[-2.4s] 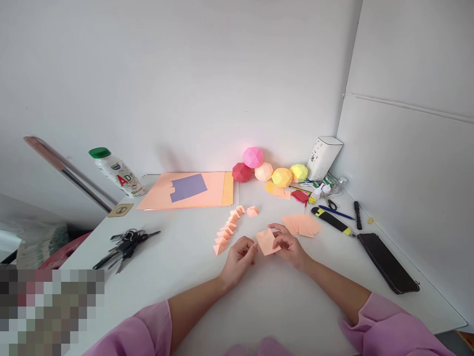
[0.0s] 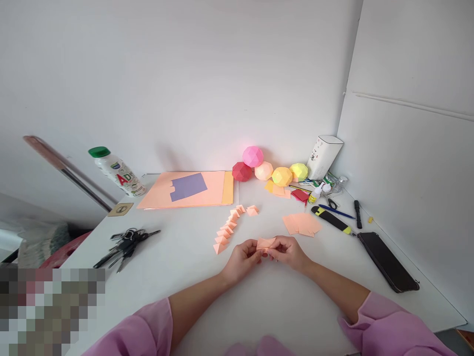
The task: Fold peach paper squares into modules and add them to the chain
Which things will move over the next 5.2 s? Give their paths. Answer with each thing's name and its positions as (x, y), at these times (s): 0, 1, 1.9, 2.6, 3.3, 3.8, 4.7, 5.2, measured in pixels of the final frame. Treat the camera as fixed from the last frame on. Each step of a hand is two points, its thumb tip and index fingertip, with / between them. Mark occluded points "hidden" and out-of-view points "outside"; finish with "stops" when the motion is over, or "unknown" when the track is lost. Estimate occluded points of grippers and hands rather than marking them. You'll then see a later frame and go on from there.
left hand: (265, 249)/(265, 252) (265, 248)/(263, 253) (263, 245)/(262, 250) (263, 246)/(261, 252) (266, 250)/(260, 259) (266, 253)/(265, 264) (263, 257)/(258, 262) (263, 263)/(259, 269)

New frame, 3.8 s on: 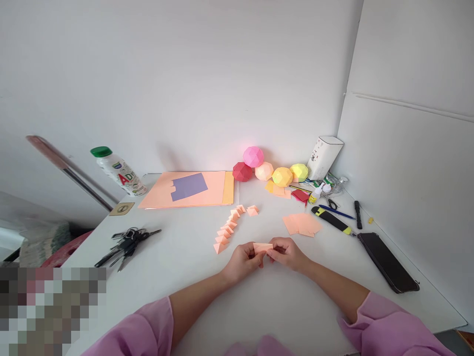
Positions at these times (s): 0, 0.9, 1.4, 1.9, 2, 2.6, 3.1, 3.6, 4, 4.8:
left hand: (266, 252)/(265, 264) (263, 257)/(258, 262) (263, 263)/(259, 269) (263, 260)/(261, 262) (263, 260)/(258, 263) (261, 259)/(256, 261) (262, 257)/(256, 260) (259, 248)/(251, 249) (257, 250)/(260, 238) (260, 251)/(262, 244)
right hand: (268, 252)/(271, 257) (269, 256)/(267, 254) (272, 258)/(272, 260) (275, 255)/(277, 256) (276, 254)/(279, 255) (277, 252)/(278, 254) (276, 248)/(283, 253) (270, 249)/(277, 253) (266, 248)/(273, 256) (265, 249)/(268, 254)

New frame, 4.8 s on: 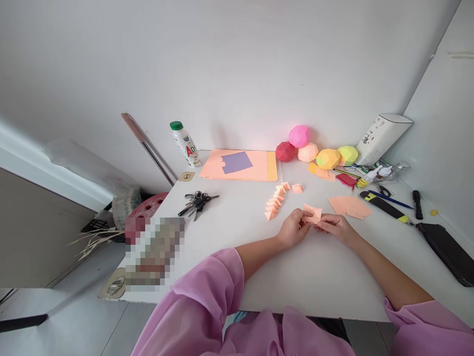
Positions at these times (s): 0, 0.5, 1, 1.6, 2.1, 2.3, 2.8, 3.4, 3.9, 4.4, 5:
small peach paper square: (313, 215) (312, 216) (316, 220) (317, 226) (316, 226) (316, 226) (316, 225) (317, 226) (318, 226) (319, 226) (316, 229)
left hand: (310, 224)/(312, 219) (312, 228)/(312, 222) (316, 230)/(314, 229) (316, 225)/(312, 214) (316, 230)/(323, 218) (317, 230)/(323, 223) (319, 227)/(317, 238) (318, 225)/(318, 236) (320, 225)/(315, 239) (321, 225)/(313, 240) (317, 225)/(313, 231)
right hand: (317, 222)/(317, 229) (317, 223)/(318, 230) (322, 224)/(317, 212) (320, 227)/(323, 232) (321, 227)/(321, 232) (321, 227)/(318, 231) (319, 227)/(321, 227) (321, 225)/(321, 226) (322, 225)/(323, 227) (324, 222)/(319, 225) (319, 225)/(313, 228)

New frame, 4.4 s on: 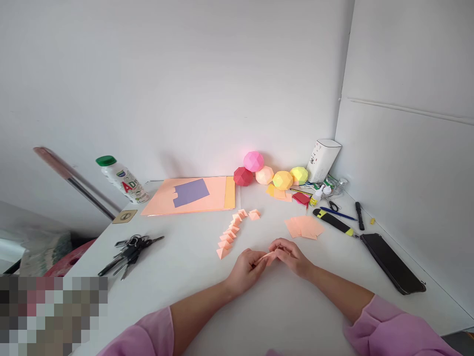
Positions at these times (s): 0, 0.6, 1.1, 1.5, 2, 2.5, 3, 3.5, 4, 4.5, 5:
small peach paper square: (270, 256) (268, 260) (269, 264) (268, 264) (268, 262) (270, 266) (272, 264) (273, 265) (270, 260) (268, 254) (265, 257)
left hand: (269, 257)/(265, 274) (267, 256)/(267, 261) (267, 254)/(265, 260) (263, 252)/(261, 258) (260, 249)/(258, 256) (265, 257)/(263, 261) (261, 259)/(259, 263) (268, 260)/(265, 265) (262, 259)/(257, 263) (255, 243)/(254, 251) (258, 247)/(254, 246)
right hand: (273, 251)/(271, 255) (271, 255)/(266, 258) (270, 256)/(266, 261) (270, 256)/(268, 262) (270, 255)/(268, 261) (269, 257)/(268, 263) (272, 256)/(275, 263) (271, 260)/(273, 264) (277, 249)/(278, 253) (274, 248)/(267, 248) (271, 255)/(267, 253)

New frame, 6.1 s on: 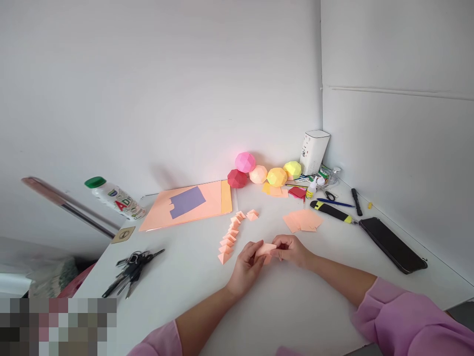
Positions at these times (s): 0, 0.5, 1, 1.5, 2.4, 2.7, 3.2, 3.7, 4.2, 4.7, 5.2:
small peach paper square: (267, 250) (267, 250) (266, 251) (266, 252) (266, 252) (267, 255) (269, 258) (268, 258) (269, 258) (268, 260) (272, 260)
left hand: (263, 255)/(265, 241) (266, 254)/(271, 251) (266, 254)/(272, 253) (265, 255)/(271, 259) (264, 255)/(270, 261) (267, 255)/(269, 258) (267, 253)/(264, 260) (264, 252)/(261, 259) (263, 252)/(262, 253) (259, 254)/(257, 258) (268, 255)/(266, 262)

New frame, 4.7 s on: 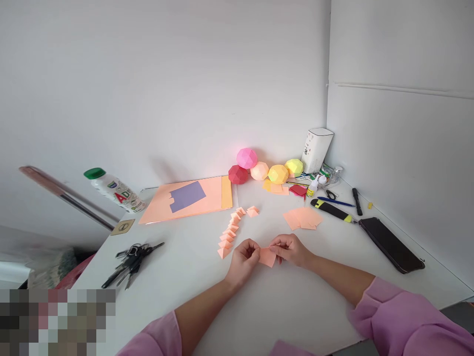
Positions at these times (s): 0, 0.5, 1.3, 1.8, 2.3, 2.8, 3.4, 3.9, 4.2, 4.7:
left hand: (259, 250)/(257, 254) (268, 252)/(265, 258) (260, 247)/(258, 253) (261, 244)/(265, 242) (266, 250)/(266, 242) (265, 251)/(266, 243) (266, 252)/(268, 246) (266, 249)/(265, 245) (266, 251)/(266, 245) (267, 249)/(270, 253)
right hand: (271, 248)/(271, 252) (271, 253)/(272, 254) (275, 239)/(276, 243) (274, 239)/(271, 239) (271, 246)/(270, 245) (270, 250)/(268, 250) (269, 249)/(267, 250) (268, 256)/(268, 253) (269, 253)/(268, 253) (270, 249)/(268, 250)

